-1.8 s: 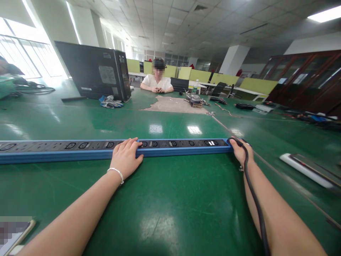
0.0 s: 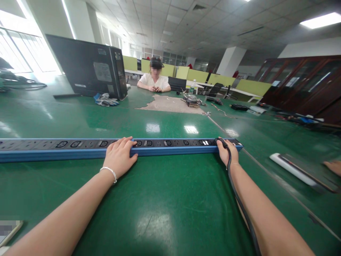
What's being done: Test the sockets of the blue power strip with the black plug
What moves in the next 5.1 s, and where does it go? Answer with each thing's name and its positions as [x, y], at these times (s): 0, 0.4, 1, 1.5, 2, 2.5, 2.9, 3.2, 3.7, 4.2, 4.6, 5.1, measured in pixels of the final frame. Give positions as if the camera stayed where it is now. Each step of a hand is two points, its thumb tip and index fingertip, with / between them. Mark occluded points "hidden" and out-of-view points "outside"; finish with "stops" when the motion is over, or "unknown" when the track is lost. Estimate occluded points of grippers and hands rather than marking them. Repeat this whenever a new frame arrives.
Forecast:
black plug with cable: [221, 142] [221, 142] [218, 142] [200, 140] [198, 139] [196, 140] [196, 141] [196, 141] [196, 141] [173, 141] [162, 139] [161, 140]
right hand: [218, 142]/[218, 139] [218, 141]/[218, 138] [222, 140]/[221, 138] [203, 138]/[201, 134] [202, 137]/[200, 136] [196, 139]/[195, 136] [195, 142]/[195, 137] [195, 142]/[195, 137] [197, 140]/[196, 137] [174, 140]/[173, 135] [162, 139]/[161, 137] [162, 139]/[161, 136]

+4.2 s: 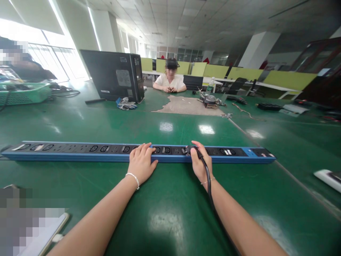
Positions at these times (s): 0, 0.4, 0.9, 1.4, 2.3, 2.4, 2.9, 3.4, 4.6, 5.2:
black plug with cable: [191, 150] [180, 148] [179, 148] [177, 150] [180, 149] [181, 149] [179, 149] [180, 149] [144, 145] [145, 146]
left hand: [155, 160]/[155, 151] [155, 160]/[155, 151] [154, 160]/[155, 150] [154, 160]/[155, 150] [184, 147]/[176, 143] [186, 148]/[179, 147] [182, 148]/[180, 147] [182, 150]/[180, 146] [147, 143]/[143, 143] [150, 146]/[146, 143]
right hand: [193, 150]/[192, 143] [180, 148]/[179, 145] [180, 147]/[179, 144] [176, 151]/[176, 145] [181, 160]/[180, 147] [182, 160]/[182, 149] stops

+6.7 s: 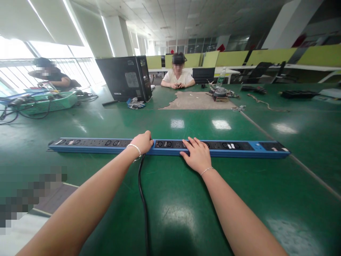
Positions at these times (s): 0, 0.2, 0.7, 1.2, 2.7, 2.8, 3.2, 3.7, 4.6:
black plug with cable: [149, 141] [148, 137] [108, 124] [121, 139] [122, 141] [122, 140] [121, 140] [128, 130] [149, 141]
left hand: [152, 141]/[150, 140] [150, 136]/[147, 135] [107, 122]/[104, 122] [121, 138]/[119, 139] [125, 140]/[123, 141] [125, 140]/[123, 140] [125, 139]/[123, 140] [128, 127]/[125, 128] [150, 139]/[148, 140]

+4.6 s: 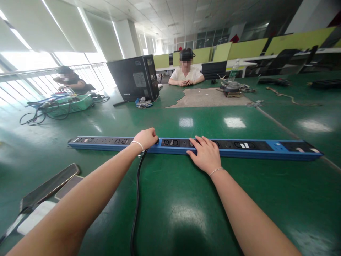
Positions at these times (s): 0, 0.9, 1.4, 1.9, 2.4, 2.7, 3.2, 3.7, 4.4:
black plug with cable: [156, 140] [157, 140] [156, 140] [156, 142] [156, 142] [155, 141] [172, 132] [188, 139] [186, 142]
left hand: [156, 137]/[154, 139] [158, 139]/[157, 139] [158, 137]/[156, 140] [151, 143]/[155, 138] stops
right hand: [189, 150]/[191, 140] [189, 151]/[191, 140] [189, 150]/[191, 140] [190, 150]/[191, 140] [164, 141]/[166, 137] [154, 140]/[159, 138] [171, 129]/[173, 129] [187, 136]/[191, 137] [183, 140]/[187, 138]

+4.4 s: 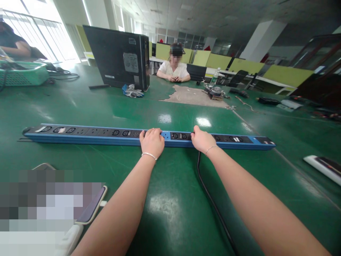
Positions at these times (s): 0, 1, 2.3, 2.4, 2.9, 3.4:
black plug with cable: [194, 136] [193, 135] [230, 138] stops
left hand: [160, 135]/[163, 133] [174, 141]/[170, 131] stops
right hand: [193, 133]/[194, 132] [192, 135]/[194, 134] [230, 134]/[232, 136] [229, 133]/[231, 135] [227, 134]/[231, 134] [226, 136]/[231, 136]

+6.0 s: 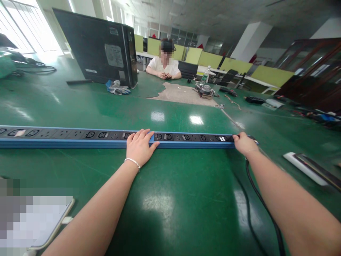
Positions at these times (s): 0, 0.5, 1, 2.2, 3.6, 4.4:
black plug with cable: [237, 139] [237, 138] [252, 129] [242, 135] hidden [242, 138]
right hand: [234, 135]/[237, 137] [234, 135]/[237, 138] [254, 127]/[256, 133] [241, 133]/[246, 136] unknown

